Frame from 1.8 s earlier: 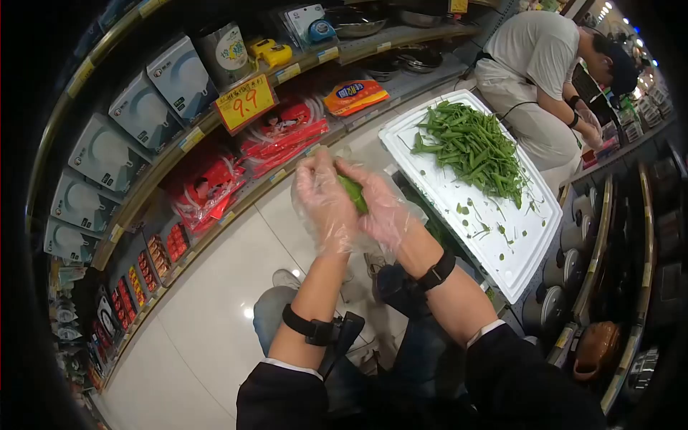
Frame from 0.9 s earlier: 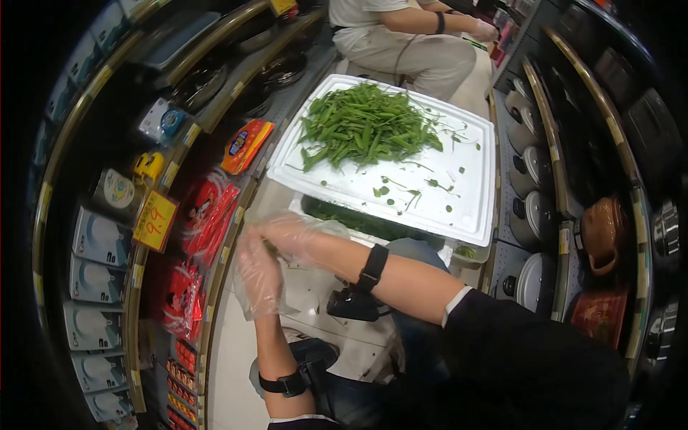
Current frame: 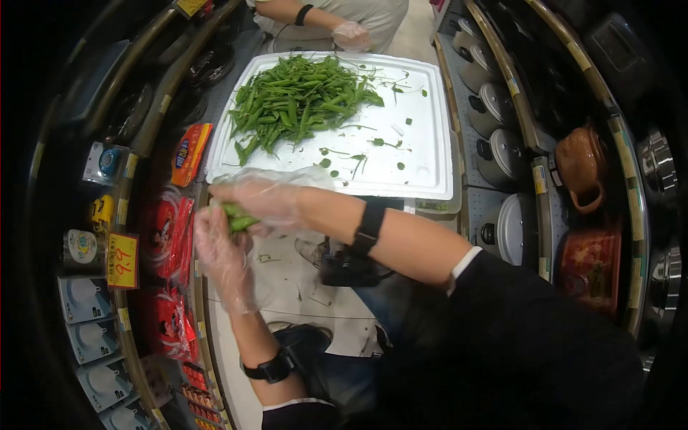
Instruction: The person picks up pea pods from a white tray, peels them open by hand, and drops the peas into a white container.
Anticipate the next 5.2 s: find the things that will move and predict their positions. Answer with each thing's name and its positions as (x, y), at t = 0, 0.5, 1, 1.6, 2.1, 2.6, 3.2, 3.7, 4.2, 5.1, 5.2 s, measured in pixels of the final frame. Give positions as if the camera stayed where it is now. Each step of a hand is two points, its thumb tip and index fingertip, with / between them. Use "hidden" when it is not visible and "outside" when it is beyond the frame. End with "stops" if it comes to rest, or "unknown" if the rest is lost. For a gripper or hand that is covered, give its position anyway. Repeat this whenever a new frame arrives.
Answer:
green pea pod: (239, 218) (269, 207) (272, 206) hidden hidden hidden hidden hidden hidden hidden hidden
green pea pod: hidden hidden hidden hidden (335, 76) (183, 290) (185, 310) (177, 324) (188, 315) (234, 262) (227, 262)
left hand: (216, 206)/(223, 215) (253, 198)/(259, 206) (256, 198)/(266, 205) (204, 251)/(218, 246) (200, 267)/(212, 260) (187, 298)/(170, 291) (201, 320)/(197, 314) (177, 332)/(182, 324) (155, 309)/(169, 296) (241, 273)/(243, 256) (235, 274)/(238, 258)
right hand: (214, 192)/(220, 222) (385, 168)/(408, 196) (466, 177)/(455, 179) (354, 119)/(359, 110) (331, 79)/(335, 88) (168, 281)/(189, 274) (172, 311)/(199, 296) (157, 311)/(176, 313) (216, 333)/(233, 327) (233, 263)/(240, 260) (227, 269)/(233, 268)

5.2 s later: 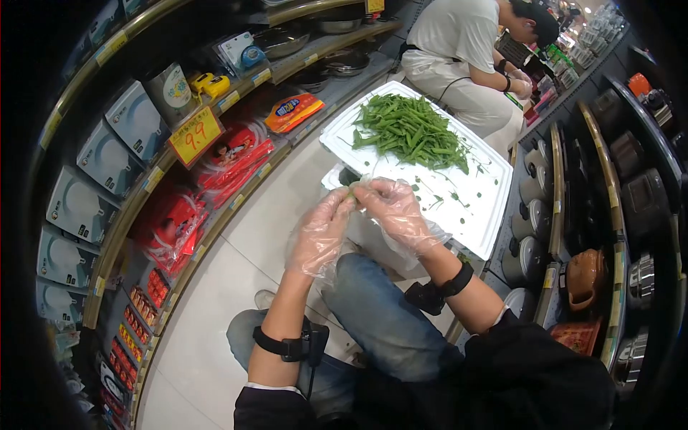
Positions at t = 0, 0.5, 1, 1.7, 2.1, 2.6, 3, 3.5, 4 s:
green pea pod: (351, 192) (344, 198) (328, 194) hidden hidden hidden hidden (338, 192) (366, 198)
left hand: (349, 205)/(352, 198) (338, 195)/(348, 197) (319, 189)/(329, 192) (314, 184)/(320, 182) (287, 190)/(315, 185) (308, 176)/(315, 169) (307, 176)/(310, 178) (318, 158)/(322, 180) (361, 179)/(355, 196)
right hand: (360, 194)/(356, 199) (353, 186)/(346, 194) (327, 202)/(327, 192) (316, 186)/(322, 187) (304, 202)/(308, 202) (314, 175)/(307, 182) (310, 178)/(302, 194) (330, 162)/(328, 184) (445, 199)/(454, 222)

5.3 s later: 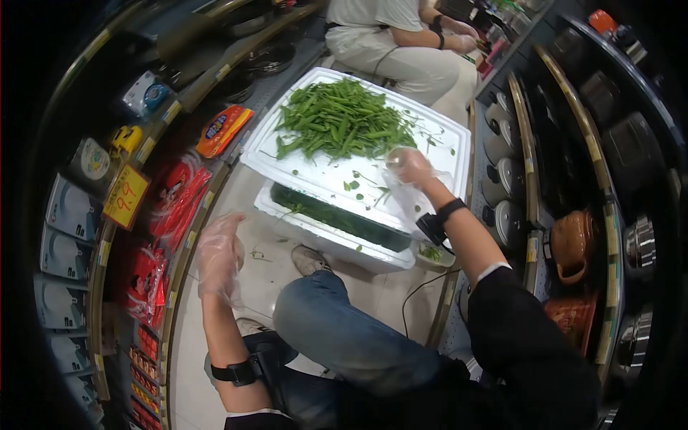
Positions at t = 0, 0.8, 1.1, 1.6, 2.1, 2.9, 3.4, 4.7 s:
green pea pod: hidden (364, 164) (255, 229) (196, 259) (206, 258) (243, 311) (276, 257) (228, 294)
left hand: (233, 218)/(244, 220) (247, 233)/(251, 226) (262, 253)/(254, 222) (208, 276)/(205, 270) (207, 270)/(212, 263) (237, 288)/(241, 325) (279, 262)/(279, 251) (190, 277)/(224, 267)
right hand: (392, 162)/(393, 160) (369, 146)/(373, 155) (258, 204)/(264, 210) (194, 262)/(201, 253) (197, 262)/(219, 255) (244, 302)/(271, 306) (283, 245)/(298, 265) (258, 304)/(258, 303)

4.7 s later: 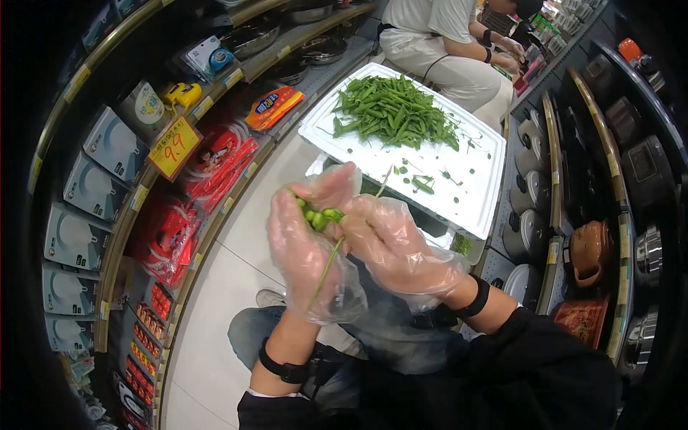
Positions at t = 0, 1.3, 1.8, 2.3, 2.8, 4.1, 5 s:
green pea pod: (319, 216) (351, 213) (332, 209) (334, 213) (356, 212) (378, 191) hidden
handful of shelled peas: hidden hidden hidden hidden hidden (354, 220) (326, 220)
left hand: (285, 193)/(321, 190) (316, 178)/(336, 177) (316, 188)/(337, 184) (327, 195)/(342, 194) (345, 201)/(352, 182) (359, 204)/(365, 206) (327, 204)/(333, 209)
right hand: (349, 228)/(344, 230) (361, 210)/(340, 204) (344, 222)/(341, 213) (340, 215)/(337, 201) (368, 220)/(362, 208) (392, 187)/(391, 184) (432, 218)/(431, 226)

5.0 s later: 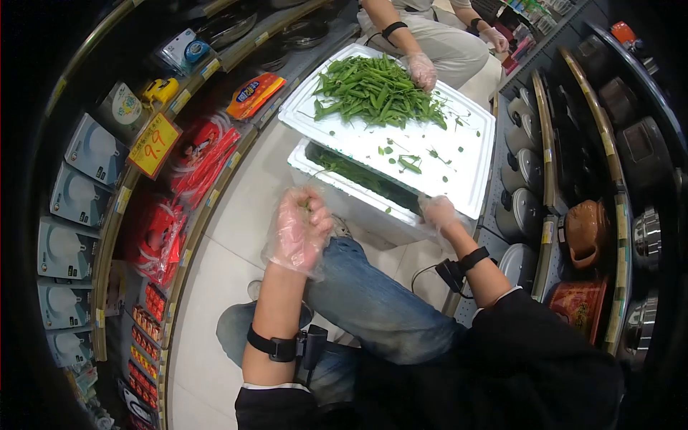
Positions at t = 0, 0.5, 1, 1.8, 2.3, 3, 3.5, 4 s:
green pea pod: (410, 166) (410, 166) (410, 166) (410, 166) (410, 166) (354, 165) (293, 168) (249, 194)
handful of shelled peas: (305, 206) (332, 200) (361, 194) hidden hidden hidden hidden hidden
left hand: (306, 190)/(312, 194) (323, 190)/(329, 196) (348, 174)/(369, 166) (319, 166)/(344, 175) (266, 172)/(283, 178) (265, 177)/(282, 182) (292, 181)/(267, 158) (229, 212)/(223, 216)
right hand: (420, 198)/(420, 206) (422, 208)/(430, 209) (380, 174)/(354, 170) (426, 211)/(436, 232) (495, 199)/(484, 207) (410, 152)/(412, 149) (292, 160)/(294, 151) (219, 196)/(235, 195)

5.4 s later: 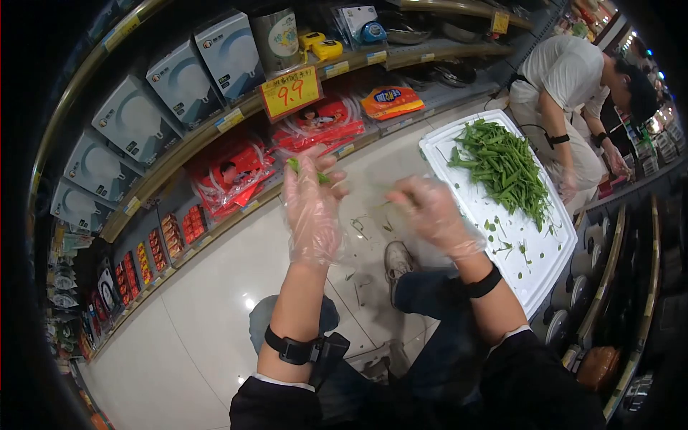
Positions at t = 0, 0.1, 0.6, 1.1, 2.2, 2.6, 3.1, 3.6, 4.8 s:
green pea pod: (306, 171) (312, 160) (405, 203) (397, 191) (391, 191) (382, 187) hidden hidden hidden
left hand: (309, 158)/(323, 152) (324, 157)/(327, 147) (417, 212)/(418, 189) (409, 200)/(408, 182) (390, 190)/(394, 198) (373, 180)/(388, 183) (371, 180)/(394, 181) (371, 167)/(385, 164) (344, 161)/(385, 164)
right hand: (392, 197)/(400, 192) (425, 187)/(431, 186) (457, 210)/(460, 211) (408, 189)/(400, 190) (394, 188)/(394, 189) (379, 191)/(384, 186) (376, 191)/(384, 193) (377, 183)/(357, 195) (370, 193)/(361, 189)

